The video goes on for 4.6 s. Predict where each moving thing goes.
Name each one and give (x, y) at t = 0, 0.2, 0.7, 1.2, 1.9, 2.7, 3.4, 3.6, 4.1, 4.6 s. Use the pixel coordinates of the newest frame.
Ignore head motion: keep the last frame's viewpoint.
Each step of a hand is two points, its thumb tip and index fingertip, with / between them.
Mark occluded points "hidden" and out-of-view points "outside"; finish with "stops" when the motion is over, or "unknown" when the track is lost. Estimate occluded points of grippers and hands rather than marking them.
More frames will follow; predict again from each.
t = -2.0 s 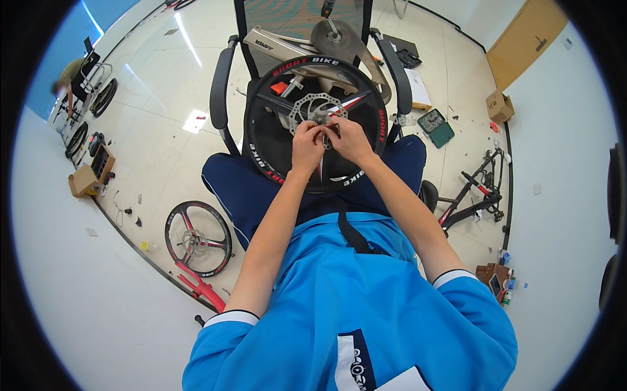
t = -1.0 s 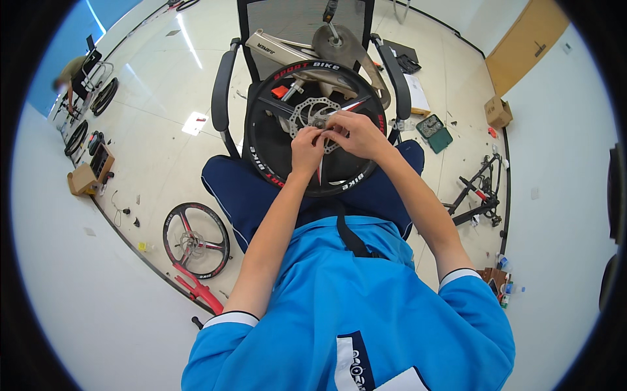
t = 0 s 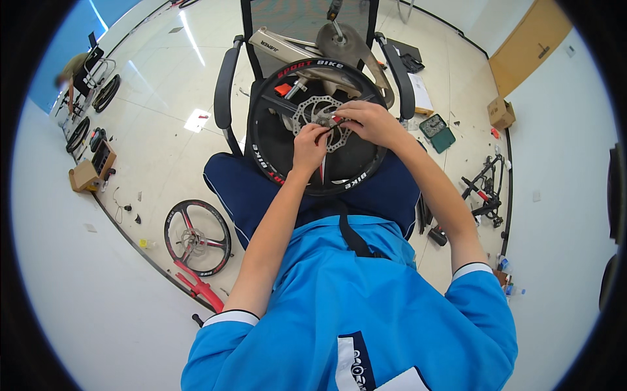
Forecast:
right hand: (344, 125)/(338, 116) (341, 131)/(337, 123) (330, 132)/(323, 124) (337, 141)/(326, 131) (336, 113)/(332, 124) (333, 132)/(337, 131) (332, 138)/(321, 135) (330, 145)/(320, 143) (326, 136)/(323, 131) (333, 120)/(337, 125)

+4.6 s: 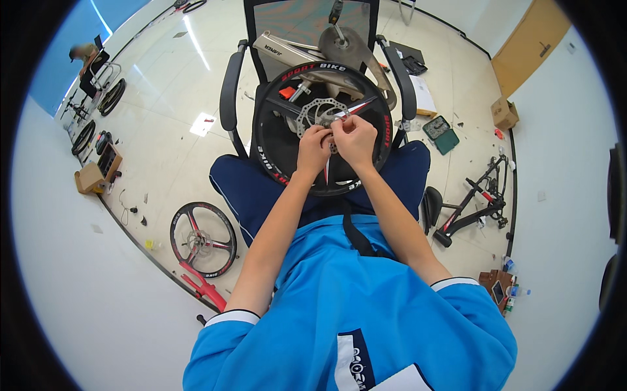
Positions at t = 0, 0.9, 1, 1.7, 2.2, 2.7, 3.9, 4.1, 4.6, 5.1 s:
right hand: (337, 122)/(342, 127) (340, 129)/(351, 137) (341, 132)/(346, 141) (331, 135)/(332, 131) (347, 125)/(345, 121) (342, 134)/(339, 127) (339, 131)/(348, 134) (337, 135)/(339, 133) (335, 119)/(336, 119) (332, 133)/(331, 126)

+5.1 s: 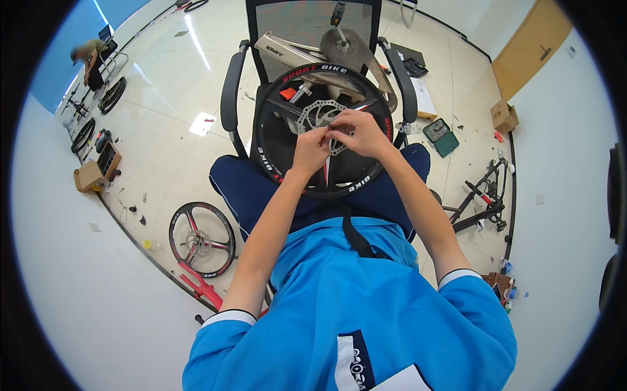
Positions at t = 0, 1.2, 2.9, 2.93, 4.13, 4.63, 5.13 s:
right hand: (332, 134)/(332, 127) (331, 130)/(330, 127) (339, 129)/(344, 138) (338, 130)/(344, 138) (342, 135)/(350, 137) (339, 133)/(340, 136) (332, 134)/(341, 132)

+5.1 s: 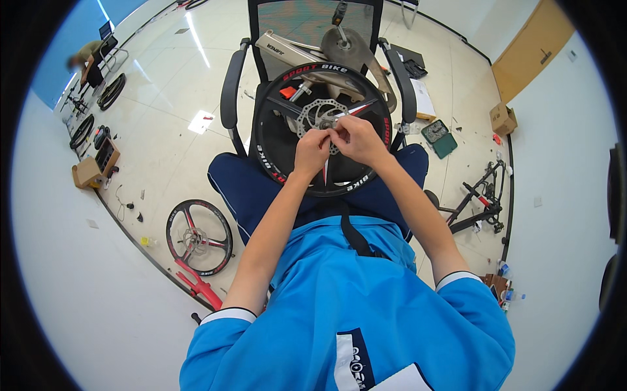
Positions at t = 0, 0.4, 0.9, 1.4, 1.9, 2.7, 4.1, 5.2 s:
right hand: (332, 133)/(341, 131) (334, 130)/(335, 124) (333, 129)/(343, 132) (336, 139)/(330, 125) (320, 146)/(318, 137) (339, 139)/(338, 134) (340, 133)/(341, 128) (344, 143)/(349, 145)

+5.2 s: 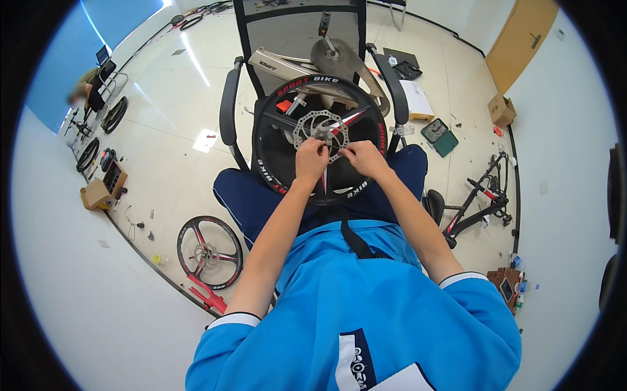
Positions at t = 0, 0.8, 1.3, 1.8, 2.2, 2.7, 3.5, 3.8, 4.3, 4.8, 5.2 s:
small metal hex key: (333, 147) (333, 149) (336, 158) (333, 156) (340, 150) (342, 134) (340, 130) (335, 133) (336, 131) (339, 139) (331, 154)
left hand: (325, 146)/(324, 144) (324, 149)/(322, 145) (314, 157)/(313, 166) (322, 154)/(319, 148) (330, 142)/(330, 138) (332, 139)/(329, 136) (331, 141)/(328, 139) stops
right hand: (341, 151)/(347, 153) (343, 154)/(346, 157) (344, 160)/(352, 167) (341, 162)/(348, 171) (348, 155)/(353, 163) (354, 137)/(362, 139) (352, 128)/(357, 124) (342, 134)/(352, 132) (340, 132)/(349, 132) (344, 143)/(358, 148) (331, 162)/(337, 174)

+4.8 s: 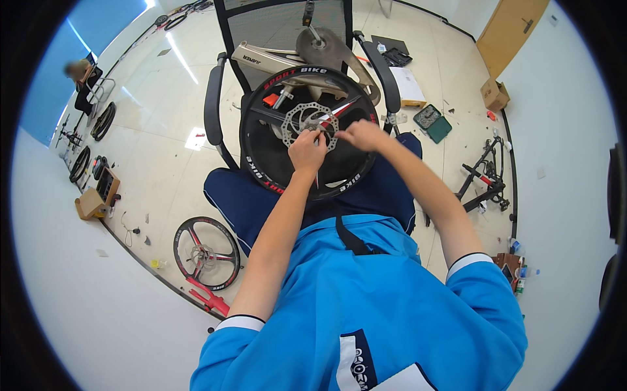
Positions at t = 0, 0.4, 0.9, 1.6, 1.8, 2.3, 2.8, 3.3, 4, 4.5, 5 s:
small metal hex key: (329, 131) (322, 147) (327, 129) (314, 150) (316, 151) (312, 151) (313, 146) (307, 151) (303, 141) stops
left hand: (321, 133)/(319, 132) (318, 135)/(318, 132) (317, 130)/(315, 126) (311, 141)/(312, 138) (312, 142)/(313, 138) (302, 145)/(301, 141) (304, 140)/(304, 137) (303, 140)/(304, 136) (300, 130)/(301, 127) stops
right hand: (335, 135)/(349, 139) (322, 154)/(329, 167) (340, 137)/(339, 132) (314, 164)/(316, 168) (314, 167)/(314, 171) (319, 160)/(319, 160) (320, 156)/(323, 157) (305, 167)/(307, 175) (303, 157)/(305, 165) (313, 154)/(316, 157) (307, 156)/(310, 160)

